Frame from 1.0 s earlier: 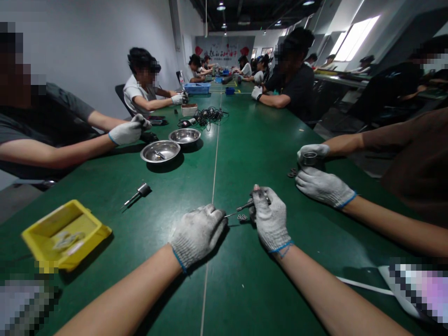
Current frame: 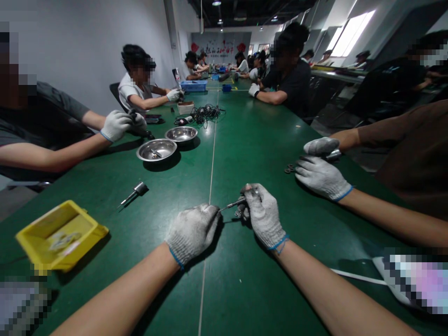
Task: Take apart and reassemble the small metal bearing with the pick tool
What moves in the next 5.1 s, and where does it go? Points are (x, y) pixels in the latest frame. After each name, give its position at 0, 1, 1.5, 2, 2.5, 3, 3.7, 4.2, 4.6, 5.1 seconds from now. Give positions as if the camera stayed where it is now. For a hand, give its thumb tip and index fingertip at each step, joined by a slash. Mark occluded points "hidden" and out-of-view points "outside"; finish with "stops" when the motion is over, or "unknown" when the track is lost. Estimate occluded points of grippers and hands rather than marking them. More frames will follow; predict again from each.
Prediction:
small round metal bearing: (255, 195) (257, 197) (253, 199) (251, 198) (251, 198) (250, 199) (251, 198) (249, 198) stops
right hand: (245, 184)/(243, 196) (240, 190)/(247, 200) (235, 193)/(243, 202) (232, 193)/(239, 200) (230, 195)/(237, 199) (230, 196)/(237, 198) (231, 194)/(237, 196) (229, 196)/(234, 192) (228, 196)/(233, 192) (228, 196)/(237, 199)

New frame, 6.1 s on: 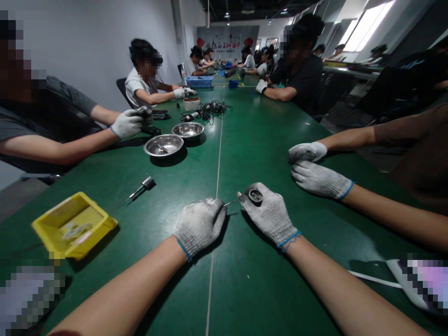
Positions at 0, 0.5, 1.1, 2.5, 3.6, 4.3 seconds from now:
left hand: (224, 210)/(219, 213) (223, 208)/(224, 203) stops

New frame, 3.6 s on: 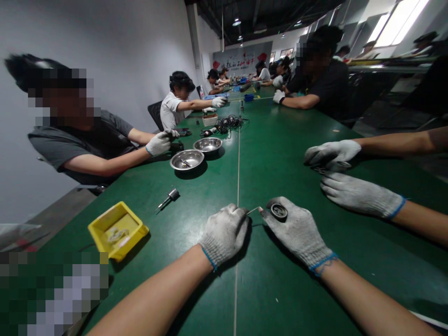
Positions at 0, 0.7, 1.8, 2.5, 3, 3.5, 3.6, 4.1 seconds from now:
thin metal pick tool: (249, 213) (251, 215) (248, 210) (249, 213) (245, 205) (218, 191) (220, 193) (246, 204)
small round metal bearing: (279, 211) (279, 211) (275, 209) (276, 210) (276, 210) (277, 209) (277, 209) (292, 198)
left hand: (247, 220)/(247, 216) (247, 222)/(248, 217) (245, 221)/(251, 207) (248, 223)/(252, 212) (239, 217)/(247, 204) (216, 195)/(216, 186) (218, 195)/(218, 187) (239, 209)/(242, 202)
right hand: (260, 206)/(267, 212) (259, 205)/(267, 212) (258, 205)/(265, 210) (258, 205)/(265, 209) (258, 206)/(265, 209) (258, 205)/(266, 209) (258, 205)/(266, 208) (274, 189)/(278, 200)

